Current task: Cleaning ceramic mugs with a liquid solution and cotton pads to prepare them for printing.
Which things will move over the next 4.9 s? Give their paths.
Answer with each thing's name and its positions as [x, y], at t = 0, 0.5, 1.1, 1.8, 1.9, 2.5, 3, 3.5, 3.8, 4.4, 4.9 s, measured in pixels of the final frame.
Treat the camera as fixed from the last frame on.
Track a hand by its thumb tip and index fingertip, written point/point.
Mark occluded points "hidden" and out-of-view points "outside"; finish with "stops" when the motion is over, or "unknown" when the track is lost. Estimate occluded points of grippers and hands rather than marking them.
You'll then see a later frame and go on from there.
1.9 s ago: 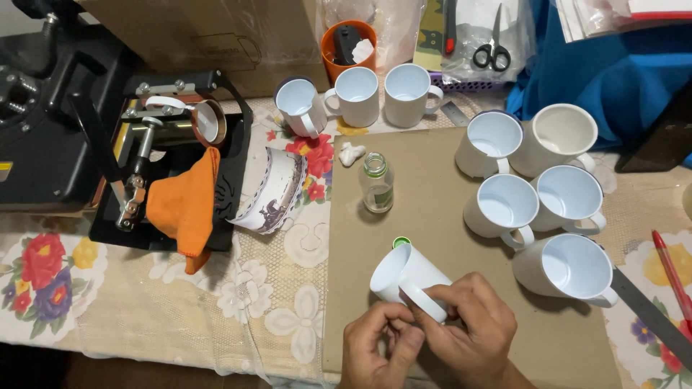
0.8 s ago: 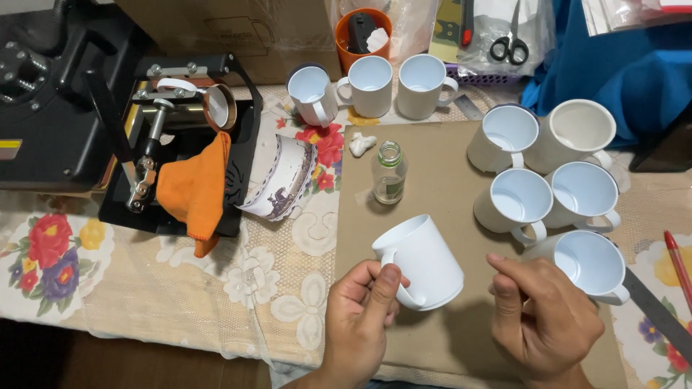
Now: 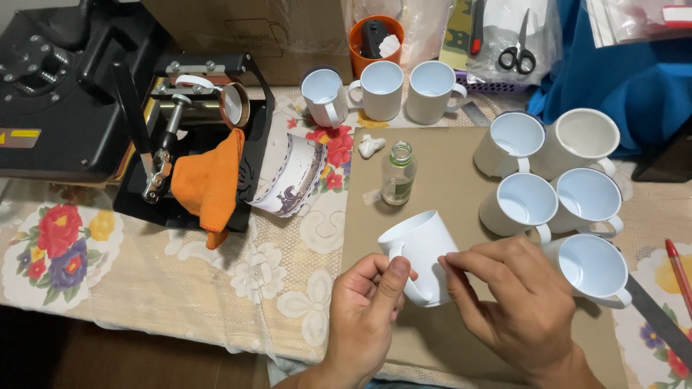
white ceramic mug: [419, 257] [424, 246] [420, 265] [438, 268] [442, 269] [456, 262] [457, 262] [452, 268] [429, 270] [321, 242] [324, 229]
left hand: [402, 263]/[411, 284] [432, 292]/[430, 311] [392, 277]/[400, 303] [439, 311]/[429, 332] [452, 317]/[432, 342] [491, 322]/[462, 341] [491, 322]/[458, 340] [452, 301]/[433, 327] [401, 278]/[404, 306] [293, 257]/[305, 272] [299, 246]/[309, 262]
right hand: [447, 263]/[454, 257] [459, 228]/[481, 225] [558, 192]/[578, 207] [496, 360]/[513, 377] [498, 344]/[492, 363] [500, 337]/[515, 376] [507, 320]/[518, 384] [544, 355]/[537, 339] [529, 336]/[550, 339] [436, 183]/[435, 180] [390, 148]/[389, 122]

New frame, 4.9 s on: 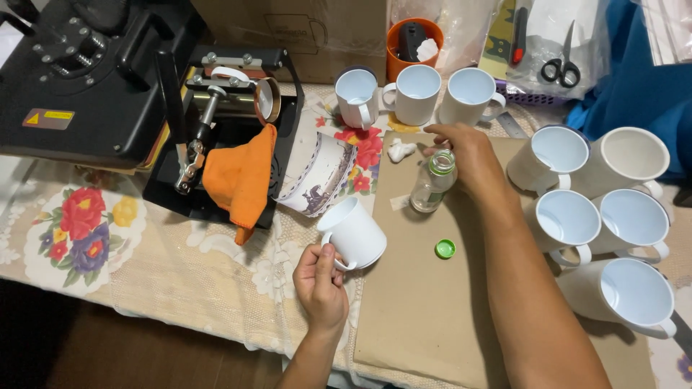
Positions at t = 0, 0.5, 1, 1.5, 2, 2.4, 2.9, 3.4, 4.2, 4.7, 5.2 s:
white ceramic mug: [353, 233] [355, 234] [402, 247] [427, 250] [440, 246] [438, 273] [421, 276] stops
white cotton wad: [401, 151] [434, 125] [497, 237] [438, 273] [454, 281] [448, 275] [432, 264] hidden hidden hidden [477, 247]
left hand: [327, 249]/[335, 266] [328, 249]/[337, 263] [372, 258]/[376, 279] [414, 271]/[409, 292] [433, 274]/[420, 298] [433, 268]/[408, 296] [414, 250]/[404, 271] [411, 249]/[401, 269] [409, 249]/[400, 269] [410, 249]/[400, 270] [404, 247]/[395, 271]
right hand: [423, 155]/[425, 129] [440, 127]/[444, 129] [507, 255]/[521, 250] [457, 282]/[460, 272] [453, 289]/[462, 285] [449, 293]/[452, 276] [430, 275]/[431, 267] [427, 281]/[425, 271] [423, 275]/[423, 271] [420, 284]/[422, 284] [483, 257]/[490, 252]

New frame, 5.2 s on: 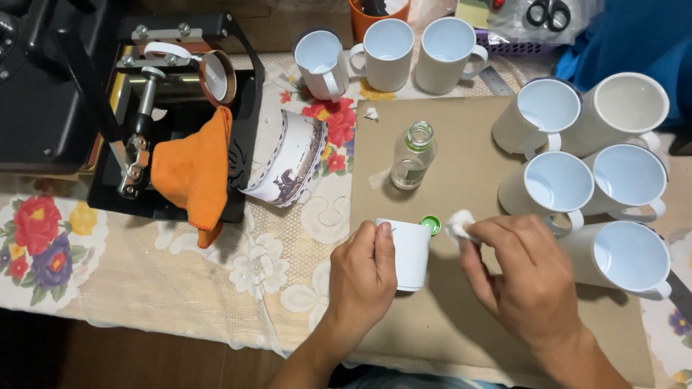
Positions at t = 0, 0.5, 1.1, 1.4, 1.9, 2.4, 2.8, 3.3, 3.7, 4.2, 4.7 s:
white ceramic mug: [401, 255] [412, 251] [422, 268] [423, 263] [413, 261] [413, 260] [411, 260] [417, 265] [428, 261] [406, 266] [404, 264]
white cotton wad: [460, 226] [421, 253] [469, 261] [437, 259] [423, 253] [450, 258] [473, 262] [504, 268] [448, 271] [415, 251] [419, 253]
left hand: [384, 230]/[376, 255] [399, 239]/[391, 261] [397, 250]/[388, 278] [407, 249]/[396, 277] [401, 236]/[393, 259] [402, 237]/[393, 261] [401, 238]/[392, 262] [391, 258]/[383, 288] [407, 260]/[396, 290] [393, 243]/[383, 273] [394, 243]/[385, 271]
right hand: [467, 236]/[474, 230] [420, 265]/[427, 259] [472, 270]/[488, 272] [445, 273]/[449, 261] [426, 269]/[422, 253] [427, 271]/[423, 259] [425, 279]/[418, 266] [516, 275]/[519, 264] [462, 290]/[458, 270] [417, 263]/[413, 253] [425, 263]/[417, 256]

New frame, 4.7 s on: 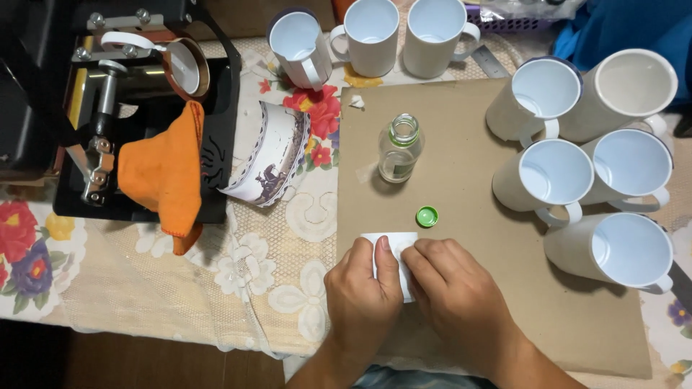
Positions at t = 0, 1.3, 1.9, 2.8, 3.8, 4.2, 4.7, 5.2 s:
white cotton wad: [407, 254] hidden [418, 262] [421, 267] hidden hidden hidden hidden
left hand: [381, 243]/[373, 272] [380, 245]/[373, 270] [380, 247]/[371, 275] [380, 255]/[371, 288] [380, 242]/[373, 267] [378, 242]/[371, 269] stops
right hand: [413, 265]/[405, 257] [402, 258]/[401, 251] [422, 272]/[422, 258] [434, 279]/[432, 259] [410, 283]/[399, 263] [407, 280]/[401, 267] [402, 262]/[395, 254] [407, 268]/[398, 259]

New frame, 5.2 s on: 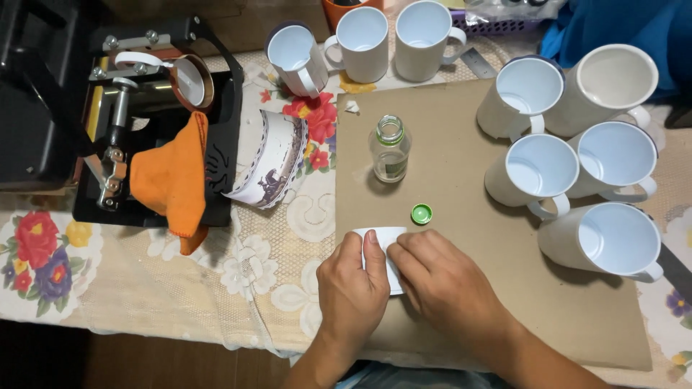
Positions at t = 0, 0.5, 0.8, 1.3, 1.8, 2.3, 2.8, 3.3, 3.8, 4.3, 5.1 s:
white cotton wad: hidden hidden [444, 263] [397, 251] [391, 243] hidden hidden hidden [492, 279] [441, 266] [404, 234]
left hand: [371, 238]/[362, 264] [369, 240]/[362, 265] [358, 249]/[352, 280] [373, 241]/[367, 271] [372, 237]/[364, 264] [368, 237]/[362, 265] [369, 237]/[362, 266] [372, 238]/[366, 266] [356, 252]/[351, 286] [369, 241]/[361, 272] [373, 235]/[365, 263]
right hand: [398, 260]/[390, 252] [411, 285]/[397, 275] [453, 270]/[452, 259] [408, 267]/[402, 247] [399, 260]/[390, 248] [398, 253]/[392, 248] [395, 270]/[391, 263] [393, 254]/[388, 251] [504, 281]/[503, 273] [450, 270]/[452, 261] [397, 270]/[392, 265]

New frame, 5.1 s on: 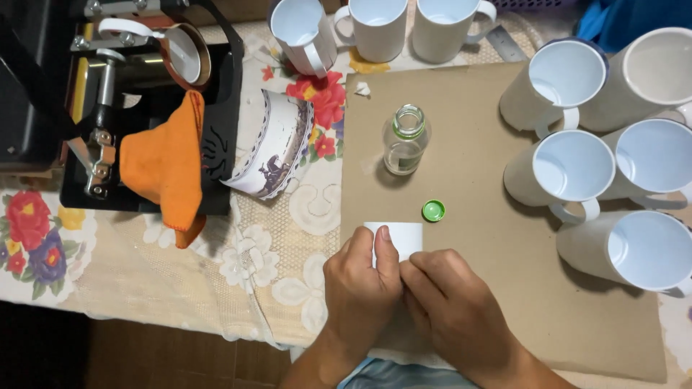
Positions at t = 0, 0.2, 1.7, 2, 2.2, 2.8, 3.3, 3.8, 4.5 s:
white ceramic mug: [396, 256] [395, 257] [394, 259] [410, 280] [411, 280] [390, 252] [401, 261] [419, 269] [406, 264]
white cotton wad: [418, 235] [411, 228] [417, 290] [512, 311] [503, 307] [488, 287] [523, 282] [449, 276] [507, 348]
left hand: [383, 234]/[373, 262] [383, 235]/[375, 261] [380, 235]/[369, 265] [377, 261]/[365, 300] [378, 264]/[367, 303] [361, 223]/[352, 266] [356, 239]/[348, 284] [378, 248]/[362, 292] [343, 234]/[344, 280]
right hand: [409, 274]/[403, 268] [420, 240]/[412, 228] [425, 298]/[420, 288] [523, 312]/[524, 306] [513, 309]/[514, 298] [498, 291]/[496, 280] [540, 286]/[540, 276] [475, 282]/[460, 269] [523, 366]/[518, 339]

